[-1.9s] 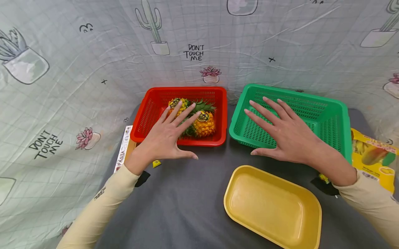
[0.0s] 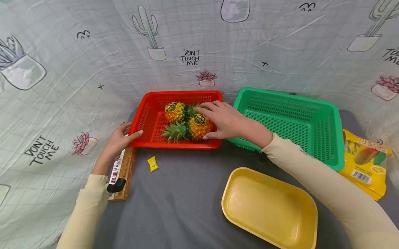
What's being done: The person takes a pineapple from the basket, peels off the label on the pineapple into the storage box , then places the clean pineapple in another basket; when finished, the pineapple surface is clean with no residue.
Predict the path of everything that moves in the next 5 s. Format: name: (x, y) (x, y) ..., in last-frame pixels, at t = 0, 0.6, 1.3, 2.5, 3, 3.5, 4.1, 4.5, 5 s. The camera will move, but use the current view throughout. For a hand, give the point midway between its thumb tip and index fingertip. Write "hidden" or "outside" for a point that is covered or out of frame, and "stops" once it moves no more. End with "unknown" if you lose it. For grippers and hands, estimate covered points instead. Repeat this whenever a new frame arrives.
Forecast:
pineapple with leafy crown: (193, 129) (192, 129) (191, 130) (190, 130) (190, 130) (188, 129) (190, 125) (187, 130) (182, 140)
black and yellow oval label sticker: (199, 120) (199, 121) (198, 121) hidden hidden (196, 123) (199, 118) (197, 122) (194, 132)
right hand: (197, 124) (193, 124) (190, 124) (192, 129) (193, 129) (191, 129) (192, 125) (189, 129) (185, 139)

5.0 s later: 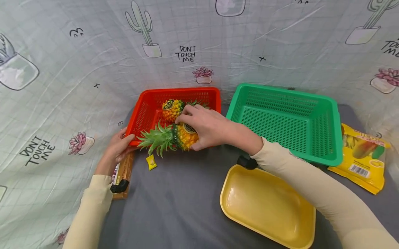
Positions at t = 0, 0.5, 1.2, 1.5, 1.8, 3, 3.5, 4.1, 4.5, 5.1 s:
pineapple with leafy crown: (178, 137) (174, 158) (180, 174) (183, 177) stops
black and yellow oval label sticker: (190, 129) (184, 149) (189, 165) (191, 169) stops
left hand: (133, 130) (133, 131) (133, 131) (133, 131) (133, 131) (133, 131) (133, 132) (128, 132) (128, 131) (149, 147)
right hand: (181, 136) (177, 157) (183, 172) (186, 175) (188, 176) (187, 178) stops

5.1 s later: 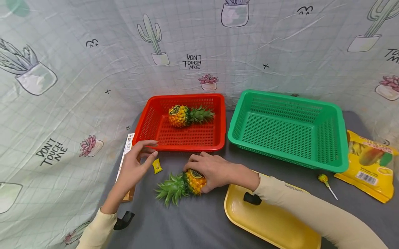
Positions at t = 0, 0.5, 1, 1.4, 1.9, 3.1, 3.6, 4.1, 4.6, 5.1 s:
black and yellow oval label sticker: (196, 174) (197, 174) (197, 172) (197, 170) (196, 170) (198, 171) (198, 173) (199, 174) (213, 180) (235, 191)
left hand: (155, 150) (171, 163) (183, 173) (188, 180) stops
right hand: (191, 182) (192, 180) (192, 180) (192, 179) (192, 178) (197, 167) (196, 169) (199, 170) (212, 176) (234, 187)

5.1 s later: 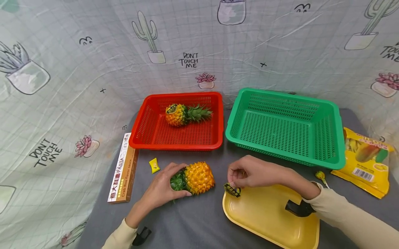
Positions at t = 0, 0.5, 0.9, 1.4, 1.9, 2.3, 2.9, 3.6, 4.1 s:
black and yellow oval label sticker: (233, 190) (244, 207) stops
right hand: (232, 186) (244, 200) (243, 198) (243, 199) (243, 199) (244, 199) (232, 191) (200, 176) (192, 174)

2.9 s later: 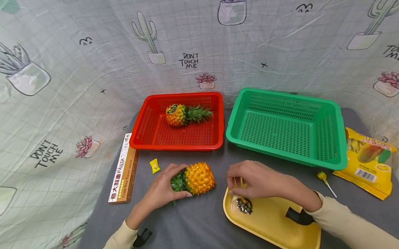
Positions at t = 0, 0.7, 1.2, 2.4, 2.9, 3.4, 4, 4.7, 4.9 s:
pineapple with leafy crown: (193, 179) (192, 180) (190, 180) (189, 180) (188, 180) (189, 181) (189, 182) (189, 186) (190, 186)
left hand: (189, 180) (188, 180) (188, 180) (176, 168) (135, 130) (137, 134) stops
right hand: (232, 192) (199, 177) (192, 174) (194, 179) (194, 179) (194, 180) (193, 181) (195, 184) (195, 185)

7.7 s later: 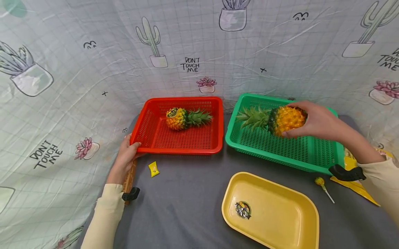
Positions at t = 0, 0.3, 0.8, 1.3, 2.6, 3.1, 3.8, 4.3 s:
right hand: (285, 120) (286, 117) (282, 117) (282, 121) (280, 120) (280, 120) (276, 114) (257, 113)

